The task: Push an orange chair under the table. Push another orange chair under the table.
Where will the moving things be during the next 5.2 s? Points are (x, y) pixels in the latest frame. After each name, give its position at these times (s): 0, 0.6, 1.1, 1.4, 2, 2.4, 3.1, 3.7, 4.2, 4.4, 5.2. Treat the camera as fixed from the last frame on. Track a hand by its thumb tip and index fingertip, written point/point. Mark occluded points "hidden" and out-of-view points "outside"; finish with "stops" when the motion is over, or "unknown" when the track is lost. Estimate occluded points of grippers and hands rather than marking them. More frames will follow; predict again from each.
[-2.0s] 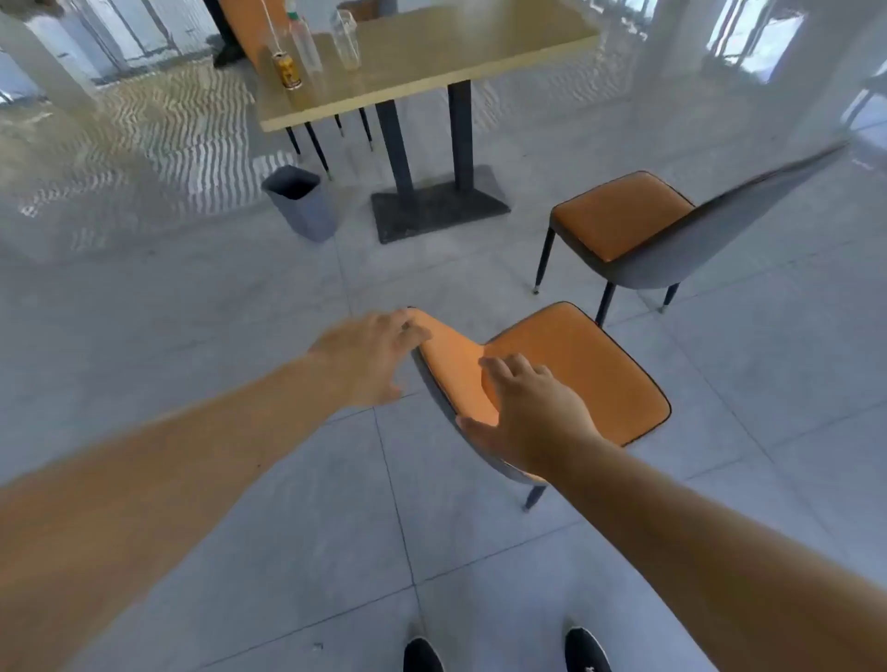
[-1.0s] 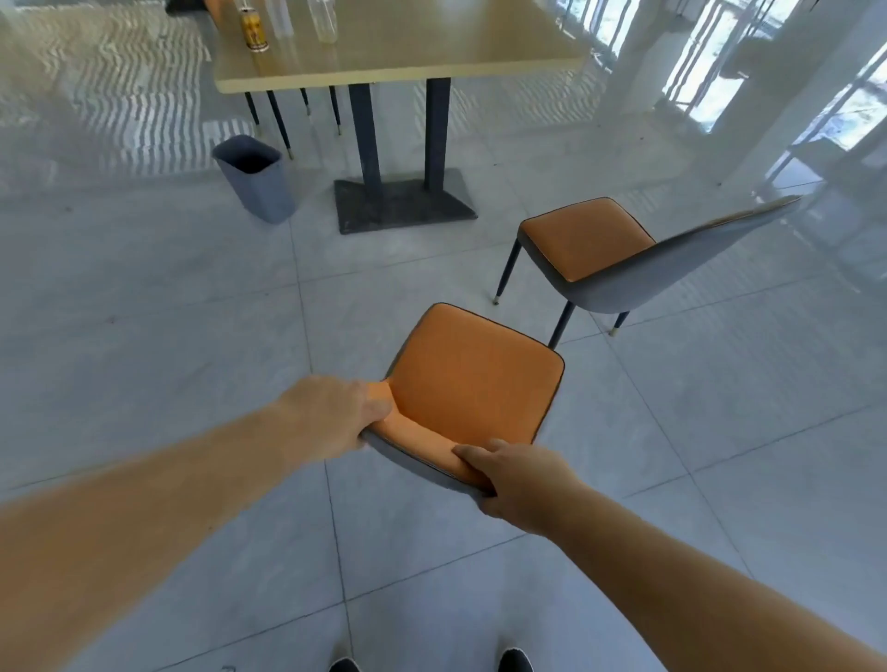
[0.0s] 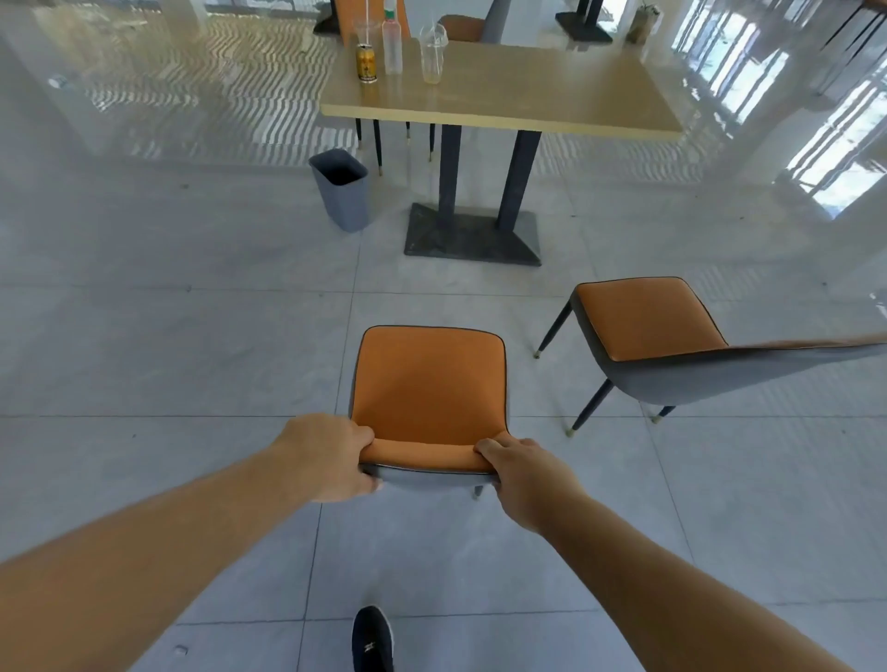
orange chair with gray back: (430, 405) (424, 315) (432, 251) (430, 218) (432, 195) (444, 207) stops
orange chair with gray back: (665, 344) (665, 344) (665, 344) (665, 344) (665, 344) (665, 344) (665, 344) (665, 344) (665, 344) (663, 336) (619, 299)
left hand: (382, 475)/(360, 450) (382, 332)/(376, 318) (397, 235)/(392, 228) (402, 184)/(398, 179) (398, 154)/(394, 148) (557, 121)/(562, 96) outside/(882, 276) (863, 313)/(837, 275) (854, 381)/(817, 321) (800, 363)/(796, 344) (676, 304)/(678, 291)
right hand: (493, 468)/(475, 453) (485, 328)/(472, 321) (483, 237)/(472, 234) (476, 191)/(468, 188) (468, 155)/(466, 149) (607, 155)/(634, 128) outside outside (879, 384)/(847, 324) (851, 360)/(839, 345) (730, 300)/(718, 298)

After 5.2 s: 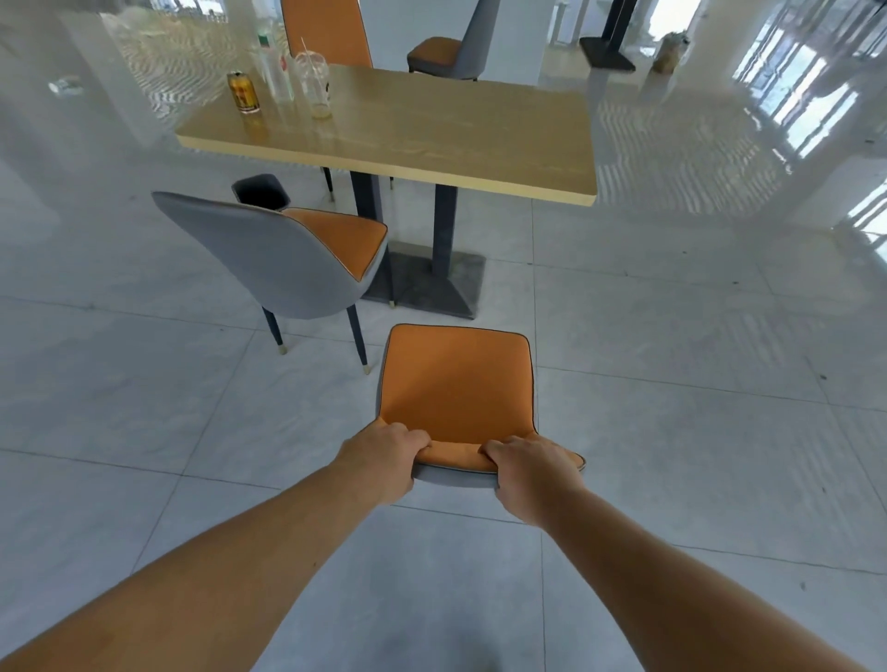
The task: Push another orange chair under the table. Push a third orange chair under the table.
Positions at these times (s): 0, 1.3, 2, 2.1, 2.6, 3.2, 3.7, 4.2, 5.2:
orange chair with gray back: (298, 256) (298, 256) (292, 233) (293, 231) (282, 214) stops
orange chair with gray back: (457, 405) (436, 260) (424, 245) stops
left hand: (411, 468)/(430, 444) (400, 255)/(416, 247) (269, 247)/(275, 229) (284, 238)/(287, 230) (356, 135)/(348, 129) outside outside outside outside
right hand: (495, 470)/(487, 461) (455, 257)/(452, 253) (386, 247)/(389, 245) (380, 247)/(382, 247) (373, 151)/(399, 140) outside outside outside outside

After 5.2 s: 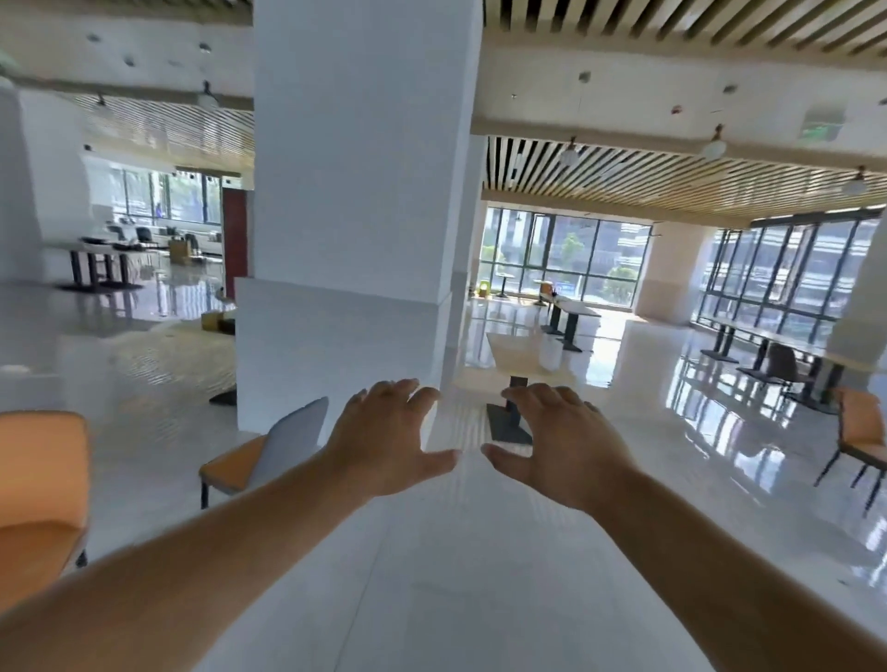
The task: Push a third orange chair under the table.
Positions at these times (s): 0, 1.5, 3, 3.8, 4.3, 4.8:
orange chair with gray back: (263, 457) (263, 457) (255, 469) (222, 580) outside outside
left hand: (463, 453)/(435, 392) (340, 346)/(323, 337) (291, 429)/(288, 430) (300, 482)/(298, 484) (271, 526)/(264, 524) (188, 558)/(178, 555)
right hand: (485, 448)/(505, 395) (356, 334)/(350, 325) (308, 416)/(300, 416) (288, 463)/(279, 467) (240, 506)/(234, 508) (147, 542)/(137, 545)

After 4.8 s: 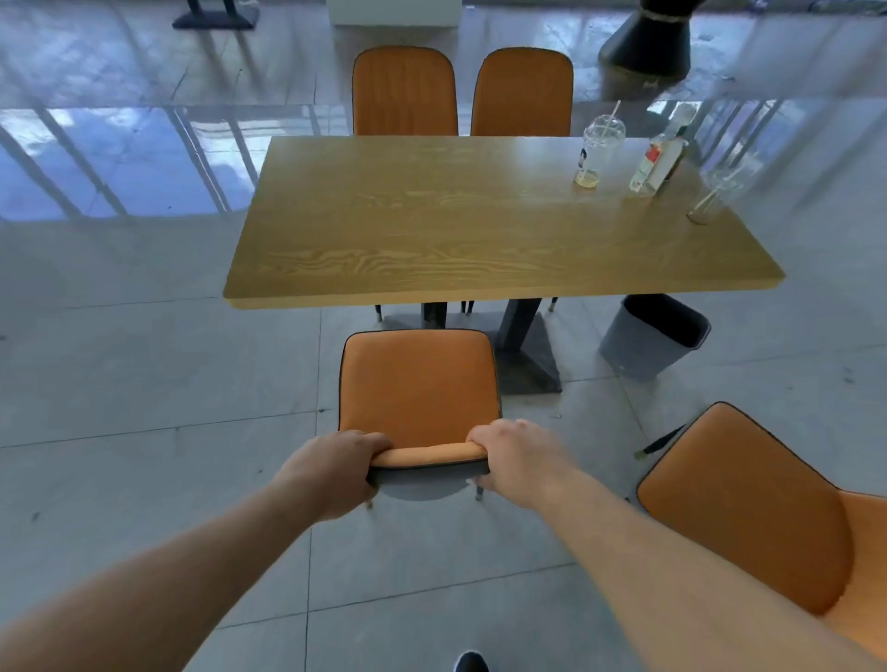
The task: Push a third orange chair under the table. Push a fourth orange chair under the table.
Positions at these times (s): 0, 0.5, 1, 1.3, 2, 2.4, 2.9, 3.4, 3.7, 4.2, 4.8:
orange chair with gray back: (776, 520) (776, 520) (776, 520) (776, 520) (776, 520) (776, 520) (801, 535) (717, 497) (667, 458) (617, 393) (620, 392)
left hand: (372, 474)/(387, 464) (428, 510)/(403, 445) outside/(757, 617) outside outside outside outside outside (837, 557)/(828, 528) (695, 442)/(697, 421) (521, 467)/(518, 440)
right hand: (469, 471)/(474, 455) (484, 490)/(497, 426) outside/(853, 579) outside outside outside outside outside outside/(882, 507) (776, 438)/(757, 416) (688, 459)/(682, 435)

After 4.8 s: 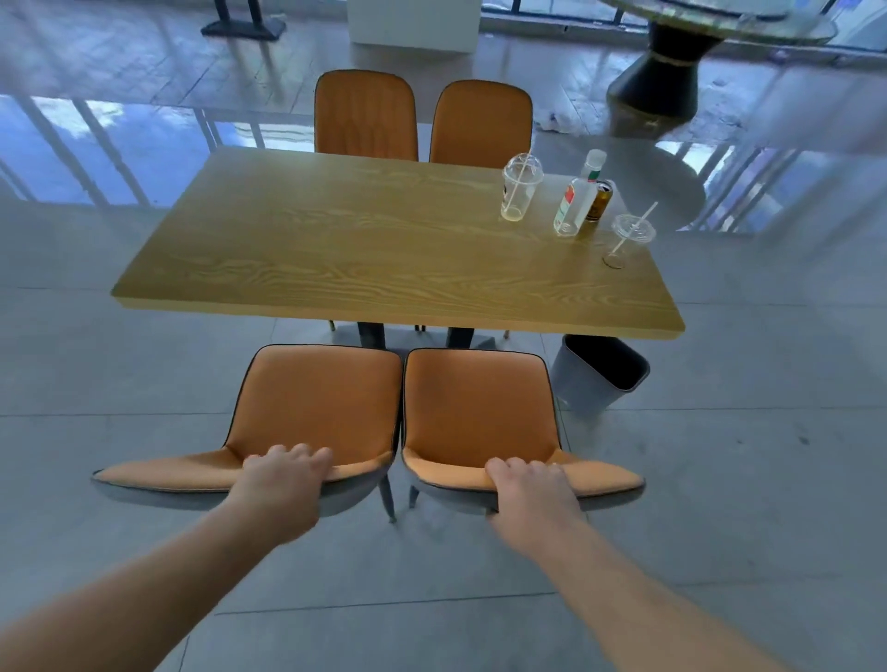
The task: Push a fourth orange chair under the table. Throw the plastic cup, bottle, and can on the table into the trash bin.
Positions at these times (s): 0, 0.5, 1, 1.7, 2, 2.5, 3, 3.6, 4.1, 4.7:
orange chair with gray back: (305, 427) (300, 427) (302, 424) (337, 423) stops
orange chair with gray back: (485, 427) (474, 436) (472, 432) (505, 451) stops
left hand: (318, 492)/(327, 465) (265, 496)/(260, 490) (268, 483)/(265, 476) (377, 388)/(350, 321) (623, 189)/(554, 92) unknown
right hand: (487, 504)/(491, 478) (454, 520)/(450, 519) (449, 497)/(443, 491) (446, 390)/(482, 331) (693, 224)/(749, 124) unknown

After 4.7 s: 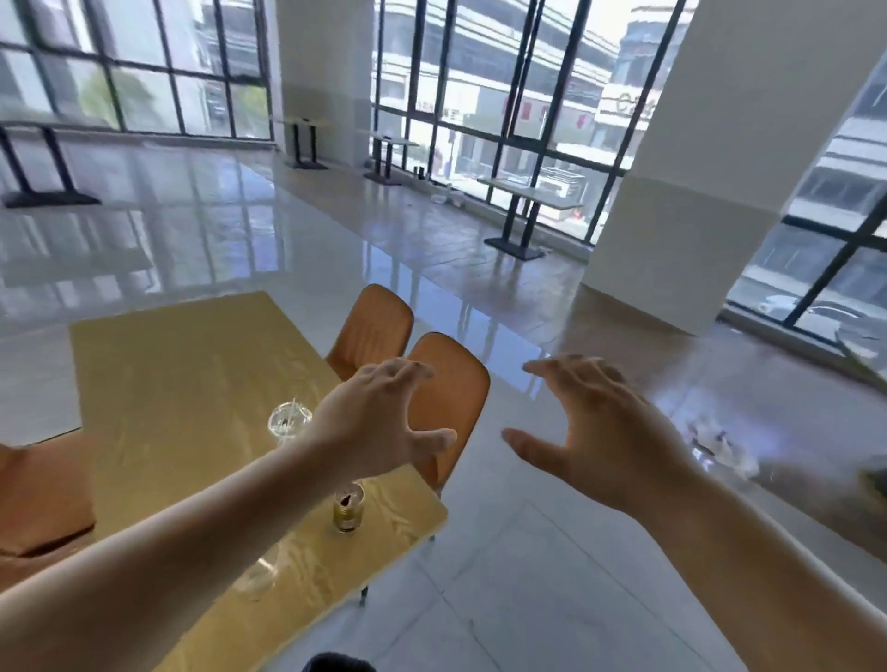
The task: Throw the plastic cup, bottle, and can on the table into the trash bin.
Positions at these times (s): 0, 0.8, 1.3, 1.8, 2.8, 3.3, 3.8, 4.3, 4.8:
clear flat-lid plastic cup with straw: (256, 571) (256, 571) (256, 571) (255, 554) (258, 634) outside hidden hidden hidden
clear plastic bottle with white cap: (297, 478) (297, 478) (297, 478) (292, 479) (355, 489) (348, 659) outside hidden hidden
left hand: (458, 433)/(432, 366) (338, 506)/(225, 485) (295, 551)/(208, 552) (294, 535)/(209, 555) (346, 617)/(178, 616) outside outside (341, 506)/(290, 498) (367, 489)/(315, 460)
right hand: (505, 428)/(528, 364) (416, 408)/(385, 354) (328, 471)/(317, 423) (293, 491)/(282, 468) (358, 513)/(331, 458) outside/(333, 641) outside/(339, 663) (349, 465)/(346, 439) (298, 439)/(297, 391)

